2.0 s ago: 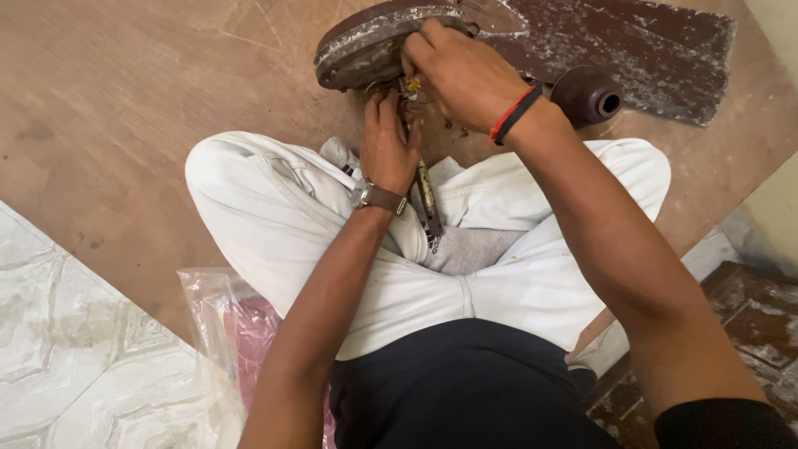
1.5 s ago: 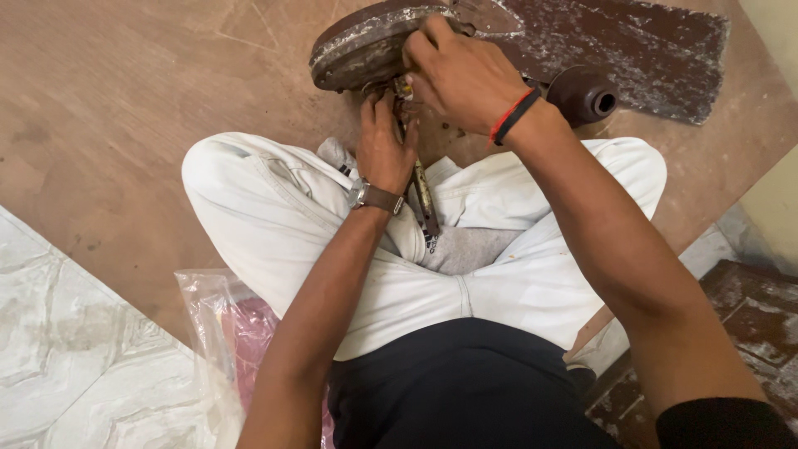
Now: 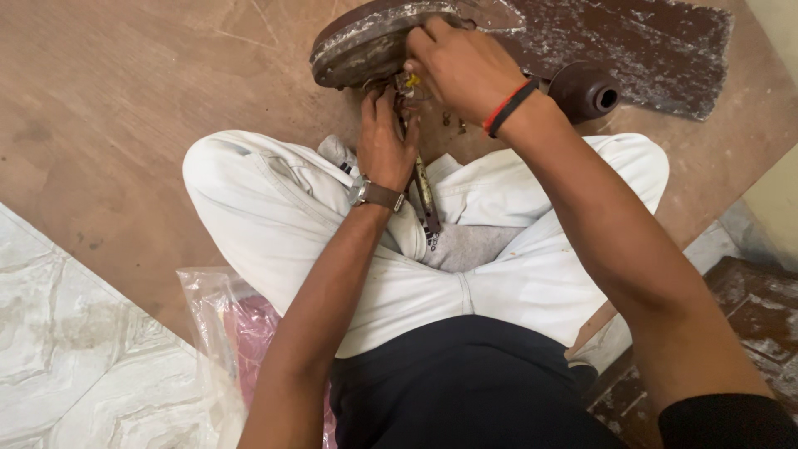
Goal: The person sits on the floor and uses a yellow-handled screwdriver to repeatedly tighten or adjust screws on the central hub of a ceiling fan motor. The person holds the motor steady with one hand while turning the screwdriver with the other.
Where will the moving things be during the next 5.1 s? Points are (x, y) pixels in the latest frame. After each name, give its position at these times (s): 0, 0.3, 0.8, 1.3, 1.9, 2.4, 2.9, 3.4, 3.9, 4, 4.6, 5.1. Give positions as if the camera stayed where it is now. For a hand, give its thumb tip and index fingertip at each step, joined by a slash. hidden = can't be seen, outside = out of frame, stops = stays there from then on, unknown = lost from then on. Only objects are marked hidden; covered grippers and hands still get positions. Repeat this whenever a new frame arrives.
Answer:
right hand: (412, 65)/(421, 48) (416, 74)/(417, 46) (418, 77)/(417, 59) (425, 84)/(409, 59) (413, 79)/(419, 56) (427, 80)/(415, 56) (417, 82)/(419, 56) (419, 77)/(415, 53) (410, 78)/(408, 52) (425, 81)/(411, 58) (435, 72)/(415, 29) (437, 63)/(436, 48)

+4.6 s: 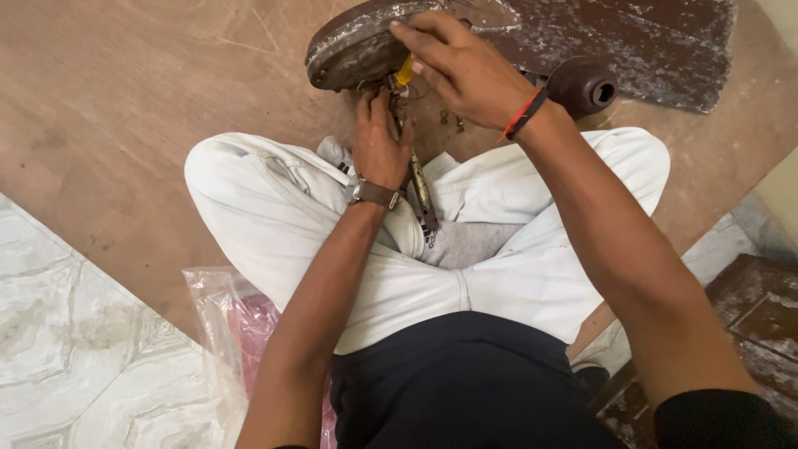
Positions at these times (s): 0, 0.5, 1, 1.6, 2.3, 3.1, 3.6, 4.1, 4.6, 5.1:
yellow-handled screwdriver: (407, 70) (408, 73) (403, 75) (401, 73) (404, 70) (405, 78) (405, 75) (401, 75) (431, 141) (425, 145)
left hand: (410, 120)/(382, 86) (406, 119)/(380, 86) (407, 120)/(380, 87) (406, 118)/(380, 85) (407, 119)/(380, 86) (408, 118)/(381, 89) (409, 119)/(384, 90) (409, 120)/(384, 89) (398, 117)/(384, 88) (365, 91)/(359, 83)
right hand: (422, 70)/(399, 29) (424, 62)/(422, 47) (409, 60)/(413, 43) (407, 67)/(417, 53) (410, 62)/(416, 43) (412, 67)/(425, 55) (409, 62)/(411, 29) (400, 70)/(418, 57) (408, 139)/(416, 127) (404, 147)/(412, 122)

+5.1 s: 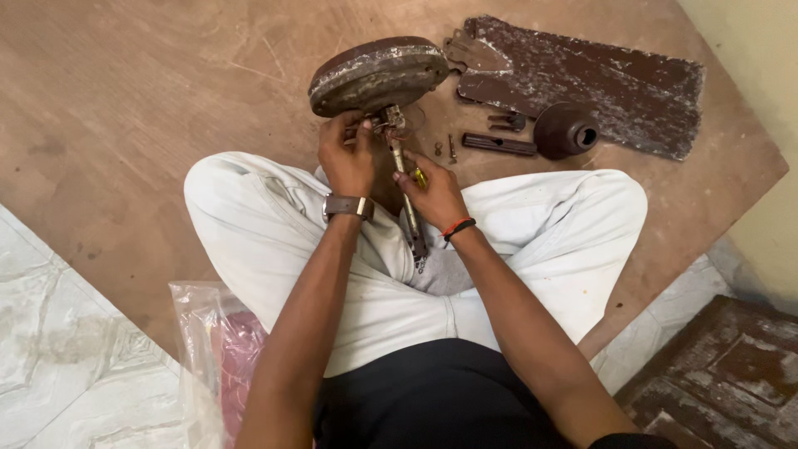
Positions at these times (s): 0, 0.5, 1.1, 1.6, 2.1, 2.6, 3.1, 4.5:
left hand: (366, 122)/(360, 115) (373, 129)/(368, 123) (375, 126)/(376, 120) (369, 131)/(366, 125) (375, 124)/(371, 115) (373, 128)/(378, 121) stops

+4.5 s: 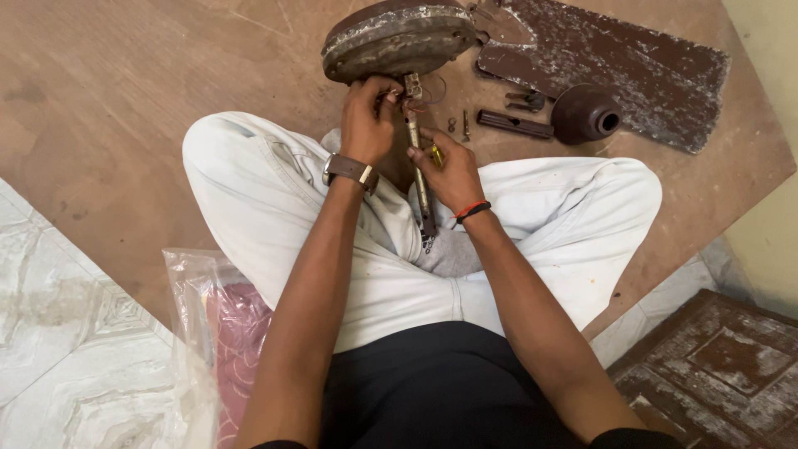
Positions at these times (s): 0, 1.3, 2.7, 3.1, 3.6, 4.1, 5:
yellow-handled screwdriver: (435, 153) (436, 152) (442, 146) (479, 79) (442, 69) (441, 69) (431, 72)
right hand: (412, 152)/(420, 131) (410, 150)/(421, 130) (426, 148)/(431, 121) (485, 69)/(494, 49) (443, 58)/(454, 36) (442, 60)/(451, 38) (429, 70)/(434, 48)

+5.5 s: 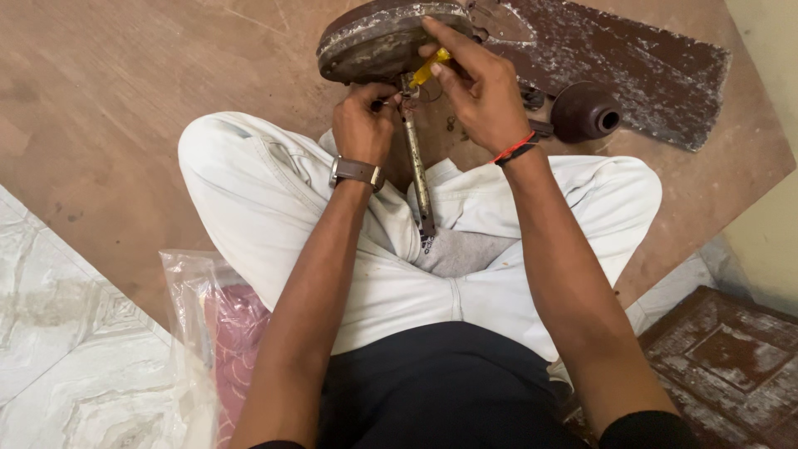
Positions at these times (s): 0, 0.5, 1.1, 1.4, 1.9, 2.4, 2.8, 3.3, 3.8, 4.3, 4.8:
right hand: (434, 67)/(429, 22) (432, 69)/(436, 40) (433, 69)/(429, 16) (434, 59)/(430, 18) (437, 72)/(436, 38) (437, 64)/(431, 23) (438, 73)/(435, 38) (439, 63)/(439, 34) (447, 70)/(441, 37) (450, 65)/(445, 32) (445, 70)/(444, 42)

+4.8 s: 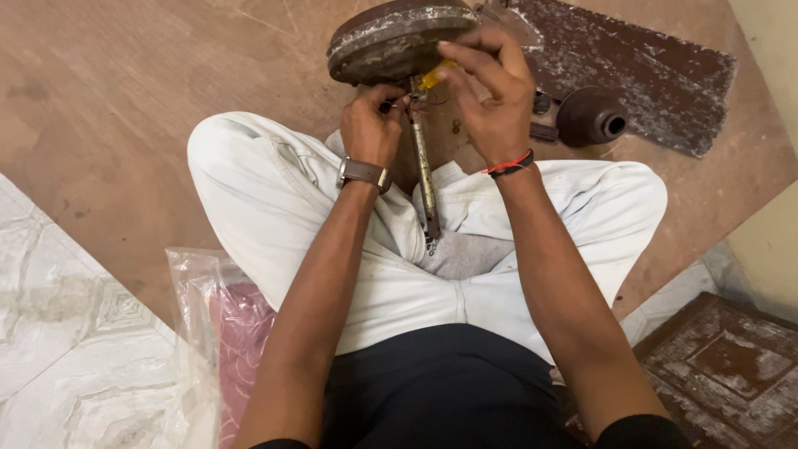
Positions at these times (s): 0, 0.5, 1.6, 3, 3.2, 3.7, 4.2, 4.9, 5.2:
yellow-handled screwdriver: (435, 76) (436, 72) (435, 76) (437, 134) (436, 134) (434, 135) (438, 133) (452, 122) (496, 96)
right hand: (449, 69)/(448, 42) (452, 71)/(447, 37) (451, 64)/(451, 38) (416, 126)/(426, 97) (416, 126)/(427, 97) (415, 127)/(426, 98) (416, 124)/(427, 97) (441, 115)/(440, 98) (483, 81)/(479, 67)

